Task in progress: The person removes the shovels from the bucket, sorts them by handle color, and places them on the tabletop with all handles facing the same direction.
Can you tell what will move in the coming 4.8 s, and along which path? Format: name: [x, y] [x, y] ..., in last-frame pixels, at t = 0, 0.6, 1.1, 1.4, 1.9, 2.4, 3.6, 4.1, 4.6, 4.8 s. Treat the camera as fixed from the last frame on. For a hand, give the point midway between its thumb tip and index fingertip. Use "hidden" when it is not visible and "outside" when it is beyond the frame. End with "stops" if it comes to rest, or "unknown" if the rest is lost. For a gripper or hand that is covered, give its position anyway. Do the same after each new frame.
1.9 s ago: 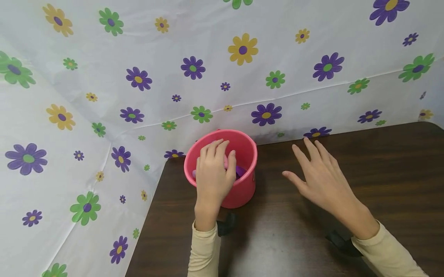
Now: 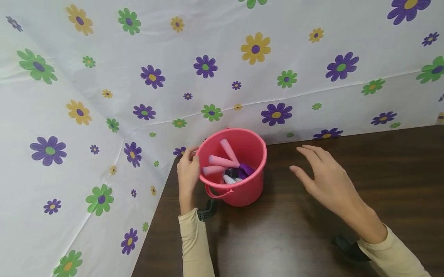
purple shovel with pink handle: [232, 164] [232, 164] [232, 164] [232, 164] [213, 161] [213, 161] [232, 162] [244, 154] [245, 148] [248, 150]
right hand: [295, 161] [245, 153] [223, 155] [214, 157] [212, 156] [211, 162] [230, 153] [238, 141] [247, 133] [251, 133]

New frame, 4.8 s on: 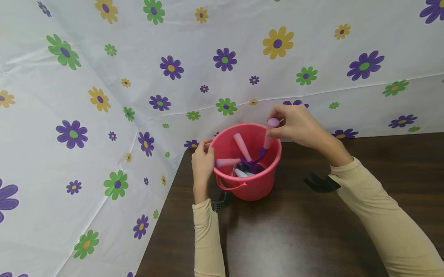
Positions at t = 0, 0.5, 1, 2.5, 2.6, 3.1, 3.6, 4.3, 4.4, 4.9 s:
purple shovel with pink handle: [267, 145] [278, 139] [288, 135] [338, 150] [338, 150] [341, 150] [340, 151] [339, 153] [340, 153] [338, 158]
right hand: [269, 129] [287, 123] [307, 123] [353, 141] [353, 142] [353, 143] [351, 143] [350, 146] [348, 147] [340, 150]

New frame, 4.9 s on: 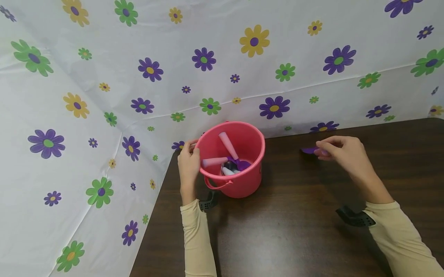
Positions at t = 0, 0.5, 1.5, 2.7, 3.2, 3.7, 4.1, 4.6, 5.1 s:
purple shovel with pink handle: [318, 152] [317, 157] [318, 165] [321, 167] [313, 166] stops
right hand: [320, 144] [324, 154] [326, 173] [326, 175] [327, 172] [330, 166] [329, 165] [326, 163] [317, 156]

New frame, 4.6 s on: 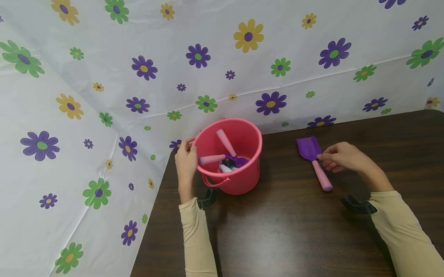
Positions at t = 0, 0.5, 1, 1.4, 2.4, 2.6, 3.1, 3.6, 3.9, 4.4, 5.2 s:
right hand: [323, 158] [314, 151] [312, 147] [301, 137] [262, 127] [256, 125] [235, 127] [224, 123] [220, 125] [219, 129] [222, 136]

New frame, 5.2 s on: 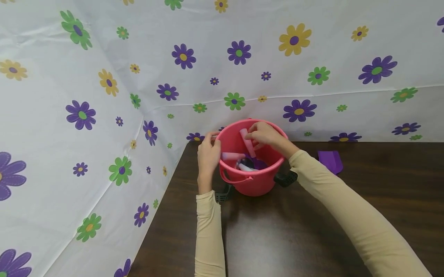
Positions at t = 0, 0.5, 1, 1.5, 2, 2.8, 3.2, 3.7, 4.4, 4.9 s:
purple shovel with pink handle: [253, 154] [253, 154] [253, 155] [253, 156] [255, 155] [254, 157] [255, 157] [253, 147] [256, 139] [257, 136]
right hand: [247, 135] [244, 142] [242, 141] [243, 143] [246, 139] [247, 147] [247, 146] [247, 134] [253, 123] [258, 119]

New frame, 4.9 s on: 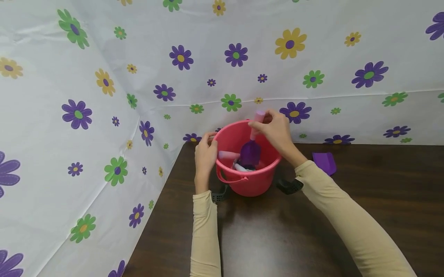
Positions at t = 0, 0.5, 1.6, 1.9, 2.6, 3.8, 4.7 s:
purple shovel with pink handle: [253, 137] [261, 131] [277, 132] [281, 132] [285, 139] [276, 153] [290, 136]
right hand: [255, 121] [264, 115] [291, 112] [299, 117] [304, 129] [293, 147] [308, 142]

